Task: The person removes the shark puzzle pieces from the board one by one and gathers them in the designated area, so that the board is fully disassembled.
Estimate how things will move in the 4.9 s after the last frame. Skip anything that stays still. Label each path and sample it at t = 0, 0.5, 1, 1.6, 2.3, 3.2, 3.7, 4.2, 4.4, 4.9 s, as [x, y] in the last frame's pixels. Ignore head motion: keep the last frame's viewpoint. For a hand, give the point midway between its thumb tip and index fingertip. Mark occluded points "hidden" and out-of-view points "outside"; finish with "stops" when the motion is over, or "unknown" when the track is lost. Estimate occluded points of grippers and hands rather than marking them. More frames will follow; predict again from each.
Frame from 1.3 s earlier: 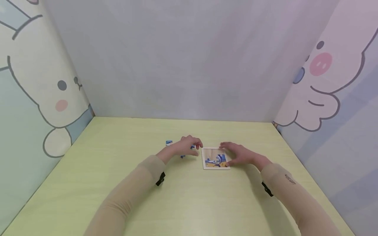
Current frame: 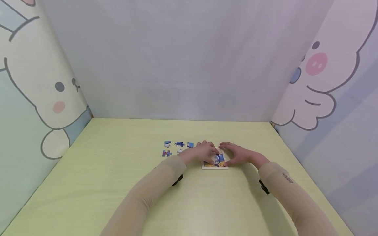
blue and white shark puzzle piece: [220, 157] [220, 157] [220, 157] [221, 157] [219, 155] [202, 153] [192, 155] stops
left hand: [218, 161] [219, 161] [219, 159] [220, 157] [218, 154] [200, 152] [191, 154] [194, 151] [197, 152] [207, 161]

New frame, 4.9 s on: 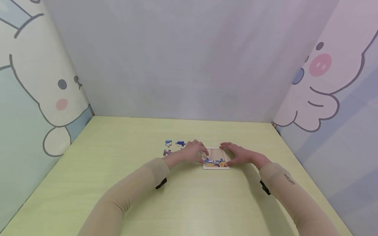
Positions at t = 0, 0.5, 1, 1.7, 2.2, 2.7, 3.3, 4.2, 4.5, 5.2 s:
blue and yellow corner puzzle piece: [209, 163] [209, 163] [209, 164] [209, 163] [208, 163] [209, 161] [202, 155] [177, 157] [170, 160] [167, 163]
left hand: [207, 161] [209, 165] [209, 165] [209, 165] [209, 163] [209, 160] [201, 155] [175, 155] [168, 159] [165, 160]

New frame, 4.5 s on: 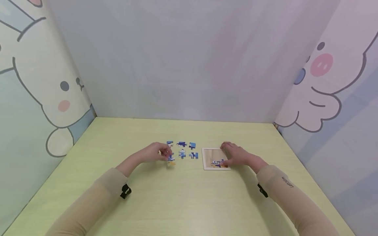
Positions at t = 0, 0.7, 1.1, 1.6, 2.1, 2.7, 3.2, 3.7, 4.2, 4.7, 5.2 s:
left hand: [169, 159] [166, 161] [177, 154] [197, 154] [212, 158] [215, 165] stops

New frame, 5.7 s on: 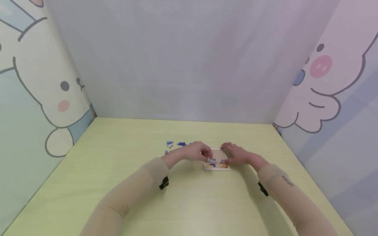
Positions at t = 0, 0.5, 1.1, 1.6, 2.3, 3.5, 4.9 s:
navy, white and yellow edge puzzle piece: [212, 163] [199, 160] [184, 164] stops
left hand: [210, 162] [197, 159] [182, 163] [180, 162] [197, 157] [221, 166] [222, 164]

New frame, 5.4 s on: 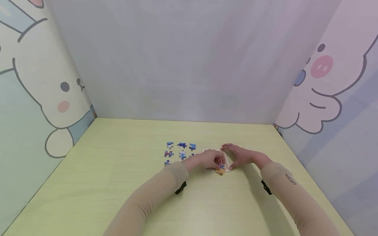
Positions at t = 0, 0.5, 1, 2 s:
orange and blue corner puzzle piece: [220, 170] [218, 164] [210, 161] [195, 166]
left hand: [223, 168] [220, 163] [212, 161] [196, 166]

